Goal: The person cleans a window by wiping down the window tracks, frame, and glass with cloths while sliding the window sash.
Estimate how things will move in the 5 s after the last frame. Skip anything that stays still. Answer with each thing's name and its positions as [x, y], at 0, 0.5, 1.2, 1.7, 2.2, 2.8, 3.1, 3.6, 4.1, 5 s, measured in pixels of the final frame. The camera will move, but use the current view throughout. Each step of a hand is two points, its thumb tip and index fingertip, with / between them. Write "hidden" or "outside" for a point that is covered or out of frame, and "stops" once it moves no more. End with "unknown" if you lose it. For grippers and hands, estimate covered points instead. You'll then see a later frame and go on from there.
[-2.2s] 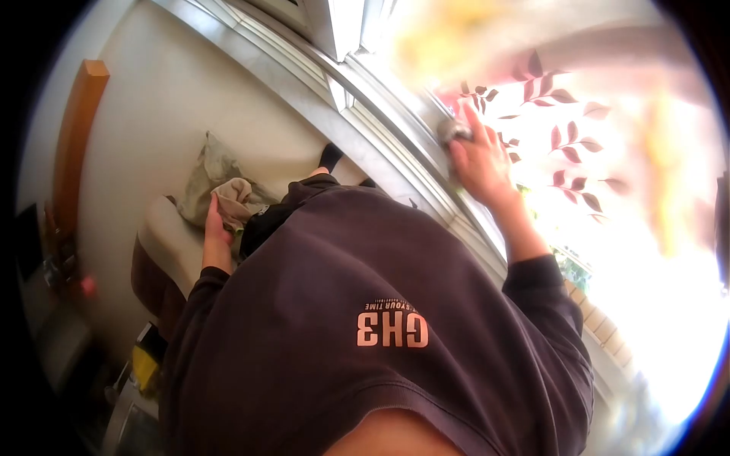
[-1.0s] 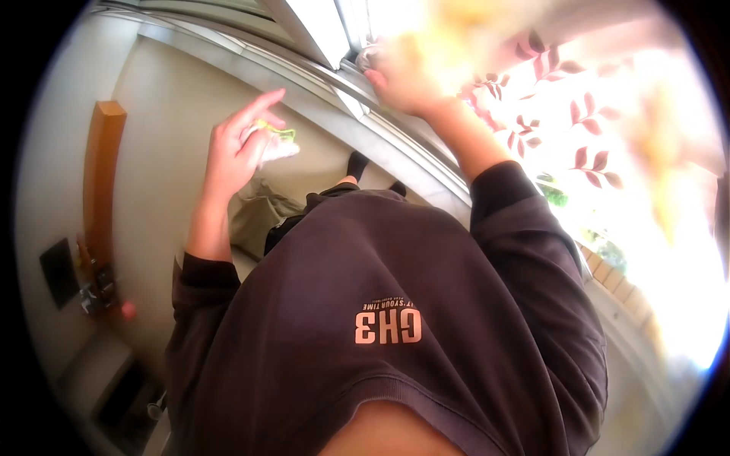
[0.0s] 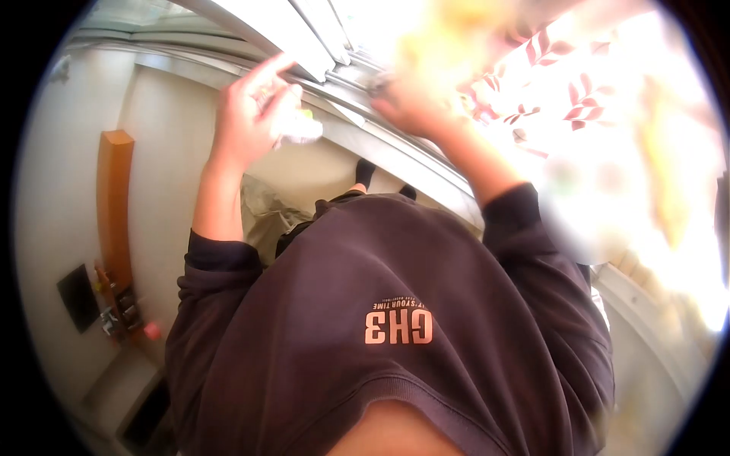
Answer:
dark gray cloth with green trim: [382, 85] [434, 97] [423, 117] [432, 108] [380, 127] [386, 133] [379, 128] [383, 125] [379, 126] [384, 123]
light gray cloth with green trim: [297, 123] [359, 160] [360, 144] [364, 166] [361, 196] [364, 192] [361, 192] [367, 192] [359, 193] [362, 188]
left hand: [288, 91]/[297, 56] [382, 99]/[398, 109] [370, 89]/[372, 95] [377, 119]/[378, 134] [385, 157]/[354, 167] [385, 155]/[363, 163] [379, 152]/[356, 159] [387, 158]/[355, 165] [378, 156]/[348, 164] [384, 155]/[349, 162]
right hand: [378, 104]/[384, 96] [531, 79]/[449, 36] [466, 158]/[485, 150] [532, 105]/[521, 94] [352, 81]/[354, 71] [346, 96]/[357, 81] [349, 95]/[347, 75] [340, 85]/[348, 73] [347, 91]/[357, 75] [353, 89]/[359, 74]

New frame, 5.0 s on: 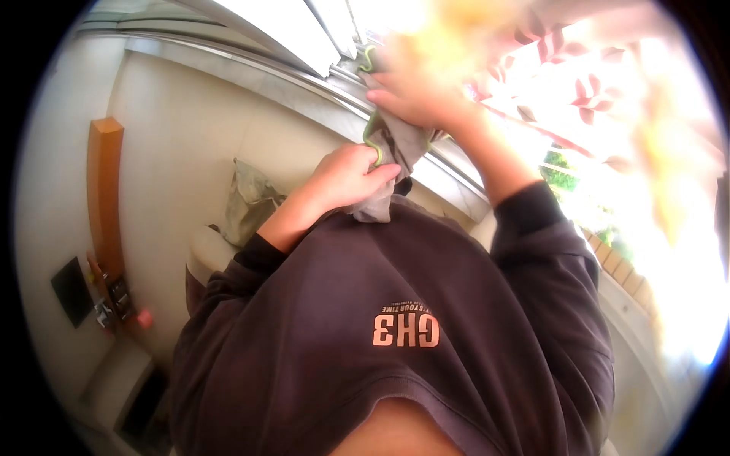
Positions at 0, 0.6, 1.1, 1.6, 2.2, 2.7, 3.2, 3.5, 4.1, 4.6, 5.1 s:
dark gray cloth with green trim: [399, 135] [396, 137] [398, 140] [400, 147] [399, 142] [405, 144] [409, 148] [425, 157] [434, 159] [424, 146] [460, 122]
left hand: [398, 171]/[360, 175] [396, 176]/[363, 183] [394, 173]/[365, 179] [393, 176]/[368, 182] [394, 177]/[371, 182] [398, 179]/[388, 179] [398, 180]/[400, 169] [391, 178]/[395, 167] [395, 176]/[401, 162] [390, 174]/[395, 163] [389, 175]/[394, 163]
right hand: [367, 95]/[372, 75] [344, 94]/[351, 75] [355, 101]/[362, 73] [368, 102]/[379, 78] [350, 87]/[361, 68] [358, 89]/[365, 65] [371, 95]/[378, 74] [382, 102]/[387, 80] [389, 103]/[395, 85] [411, 107]/[420, 102] [351, 84]/[366, 88]

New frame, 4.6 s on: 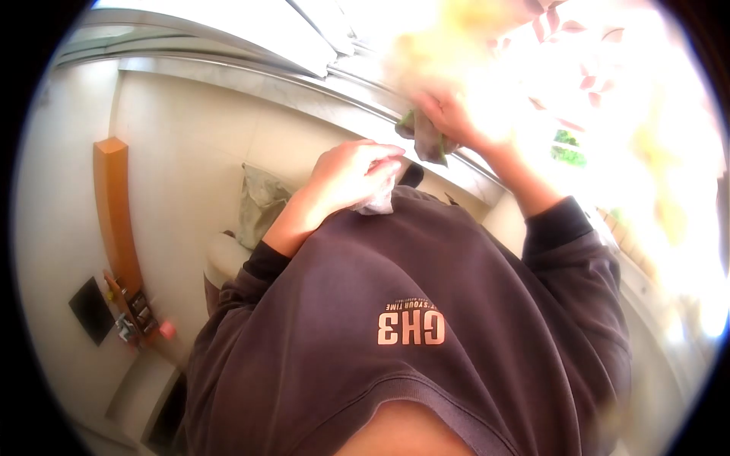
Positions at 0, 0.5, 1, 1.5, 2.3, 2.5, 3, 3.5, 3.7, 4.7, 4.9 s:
dark gray cloth with green trim: [427, 135] [461, 107] [458, 103] [487, 126] [534, 161] [547, 168] [495, 110] [582, 230] [588, 234] [624, 285] [592, 262]
light gray cloth with green trim: [378, 201] [379, 200] [358, 177] [356, 178] [375, 187] [365, 179] [364, 169] [356, 166] [351, 170] [348, 172] [348, 175]
left hand: [396, 165]/[400, 154] [395, 166]/[399, 154] [381, 146]/[385, 139] [383, 154]/[389, 146] [399, 165]/[404, 155] [390, 157]/[398, 147] [395, 156]/[392, 148] [389, 155]/[399, 145] [383, 157]/[394, 146] [384, 162]/[396, 152] [382, 165]/[397, 155]
right hand: [410, 97]/[418, 90] [347, 80]/[364, 82] [359, 81]/[371, 88] [435, 129]/[432, 113] [505, 156]/[505, 152] [507, 158]/[515, 149] [435, 114]/[441, 115] [600, 220]/[597, 224] [604, 238]/[597, 244] [662, 322]/[659, 323] [633, 265]/[630, 276]

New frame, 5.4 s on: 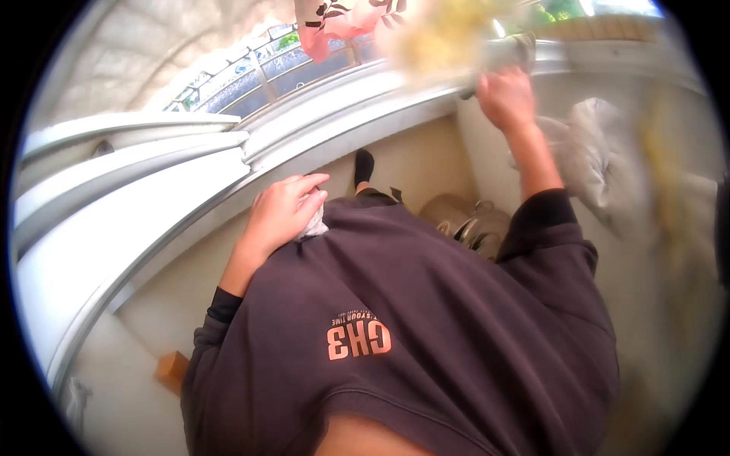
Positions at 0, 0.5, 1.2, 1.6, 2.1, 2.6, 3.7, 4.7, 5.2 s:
dark gray cloth with green trim: [502, 59] [455, 76] [375, 108] [288, 140] [376, 92] [269, 162] [333, 136] [402, 139] [275, 172]
light gray cloth with green trim: [315, 223] [328, 229] [312, 232] [297, 237] [299, 241] [303, 241] [311, 206] [349, 217] [276, 243]
left hand: [322, 195]/[324, 179] [338, 201]/[341, 183] [316, 206]/[318, 189] [297, 211]/[296, 196] [300, 215]/[301, 199] [303, 216]/[300, 201] [313, 180]/[298, 144] [350, 185]/[356, 161] [269, 218]/[267, 201]
right hand: [473, 72]/[490, 85] [436, 91]/[450, 94] [383, 123]/[382, 108] [310, 156]/[305, 148] [377, 122]/[368, 110] [309, 161]/[291, 149] [373, 128]/[375, 110] [453, 92]/[424, 93] [270, 186]/[268, 175]

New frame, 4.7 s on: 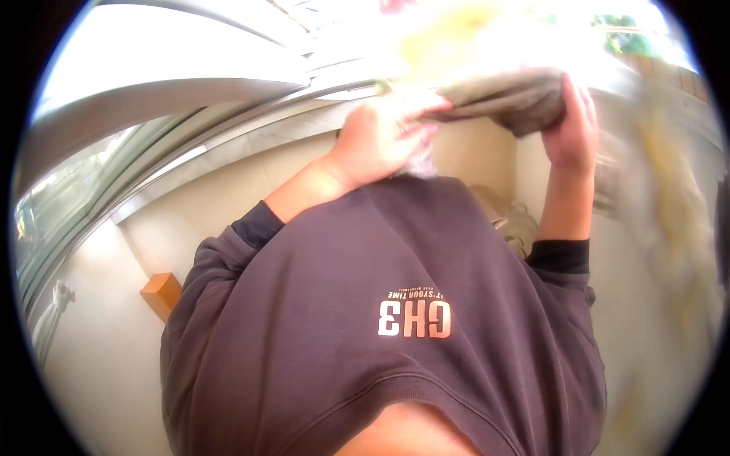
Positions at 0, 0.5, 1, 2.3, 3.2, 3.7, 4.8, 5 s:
dark gray cloth with green trim: [502, 98] [346, 91] [415, 88] [385, 78] [506, 80] [338, 137] [290, 140] [291, 140]
light gray cloth with green trim: [417, 163] [317, 173] [325, 169] [338, 156] [374, 150] [325, 179] [276, 189] [273, 187]
left hand: [430, 129]/[444, 104] [318, 142]/[322, 124] [324, 139]/[329, 119] [341, 130]/[342, 120] [379, 121]/[382, 90] [331, 148]/[318, 123] [249, 158]/[202, 107] [251, 155]/[197, 96]
right hand: [563, 72]/[534, 62] [333, 105]/[336, 92] [437, 81]/[426, 67] [350, 95]/[347, 85] [499, 76]/[500, 78] [358, 131]/[327, 104] unknown

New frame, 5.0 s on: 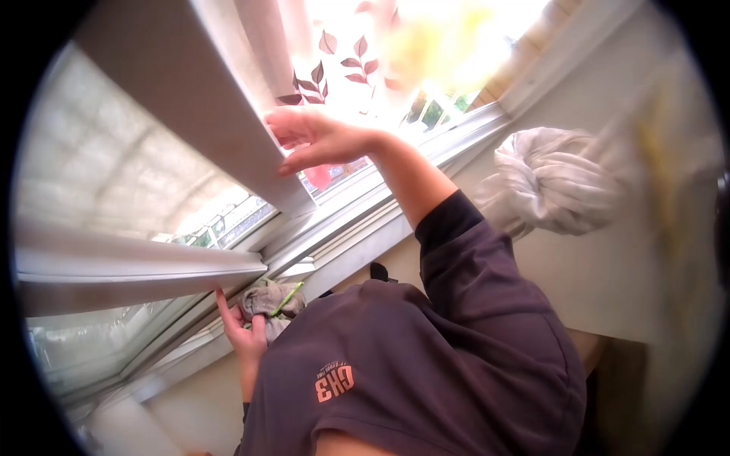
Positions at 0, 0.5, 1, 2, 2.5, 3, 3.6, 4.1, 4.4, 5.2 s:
dark gray cloth with green trim: [274, 299] [273, 300] [275, 294] [280, 290] [282, 281] [287, 275] [285, 281] [286, 294] [299, 293] [219, 345]
light gray cloth with green trim: [274, 327] [277, 322] hidden hidden hidden hidden hidden hidden [276, 313] [213, 367]
white-framed sliding window sash: [200, 108] [390, 37] outside outside [557, 14] [576, 17] [564, 28] [552, 83] [552, 83] hidden
white-framed sliding window sash: [131, 271] [131, 271] [131, 271] [131, 271] [131, 271] [131, 271] [131, 271] [117, 245] [141, 181] [323, 139]
left hand: [255, 313]/[215, 286] [258, 310]/[214, 284] [262, 317]/[217, 285] [266, 302]/[231, 282] [269, 293]/[231, 283] [272, 286]/[233, 283] [269, 302]/[220, 290] [268, 309]/[234, 274] [277, 303]/[252, 254] [196, 340]/[196, 342]
right hand: [280, 174]/[246, 132] [392, 107]/[410, 55] [374, 93]/[433, 59] [533, 46]/[536, 54] [515, 34]/[525, 54] [532, 37]/[540, 54] [540, 48]/[535, 52] [408, 163]/[416, 137] [375, 238]/[377, 209] [334, 207]/[365, 168]

